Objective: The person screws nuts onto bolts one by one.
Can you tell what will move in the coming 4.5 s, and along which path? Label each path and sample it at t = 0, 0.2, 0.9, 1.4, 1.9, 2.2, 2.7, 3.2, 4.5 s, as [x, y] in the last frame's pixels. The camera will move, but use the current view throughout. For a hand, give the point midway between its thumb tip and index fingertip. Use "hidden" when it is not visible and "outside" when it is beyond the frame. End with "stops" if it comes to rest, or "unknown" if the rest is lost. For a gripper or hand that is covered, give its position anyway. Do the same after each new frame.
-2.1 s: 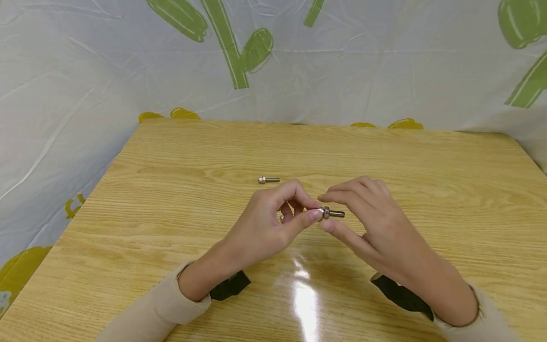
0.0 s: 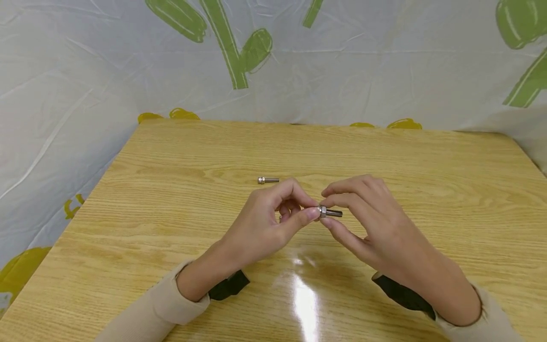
silver socket-head bolt: [330, 213] [329, 213] [289, 179] [275, 191] [270, 193] [272, 193] hidden hidden hidden
silver hex nut: [323, 211] [323, 211] [285, 180] hidden hidden hidden hidden hidden hidden
silver socket-head bolt: hidden hidden [288, 217] [288, 217] [288, 217] [288, 217] [288, 217] [288, 216] [307, 215]
left hand: [325, 212] [325, 213] [291, 182] [280, 189] [275, 193] [277, 191] [294, 218] [291, 220] [311, 218]
right hand: [333, 214] [333, 215] [338, 189] [334, 197] [330, 202] [331, 201] unknown

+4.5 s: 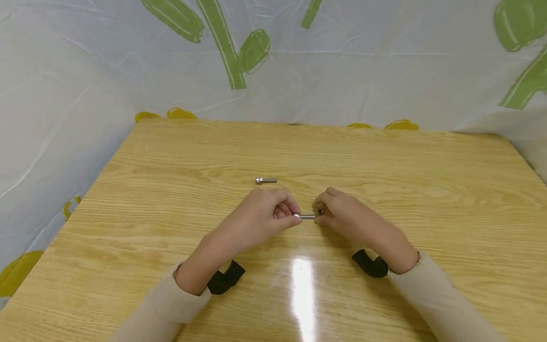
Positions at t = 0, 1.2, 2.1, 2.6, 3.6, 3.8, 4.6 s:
silver socket-head bolt: [304, 217] [307, 199] [314, 197] [317, 195] [320, 200] [321, 200] [314, 195]
silver hex nut: [320, 211] [327, 194] [328, 198] [332, 197] [334, 201] [335, 199] [328, 196]
left hand: [308, 220] [309, 201] [313, 200] [314, 199] [319, 202] [319, 202] [312, 197]
right hand: [325, 214] [334, 193] [338, 206] [340, 204] stops

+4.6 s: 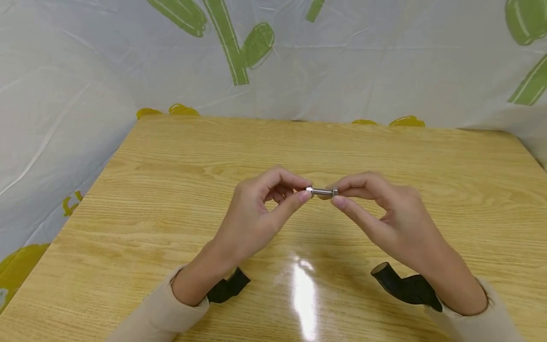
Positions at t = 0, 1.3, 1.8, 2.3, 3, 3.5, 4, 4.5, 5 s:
silver socket-head bolt: [320, 192] [322, 194] [323, 195] [325, 198] [324, 198] [327, 203] [325, 199] [325, 201] [328, 205]
silver hex nut: [334, 193] [335, 195] [336, 195] [337, 199] [338, 199] [339, 204] [337, 201] [337, 201] [341, 206]
left hand: [318, 194] [321, 196] [322, 198] [325, 200] [324, 199] [328, 204] [325, 200] [325, 202] [329, 206]

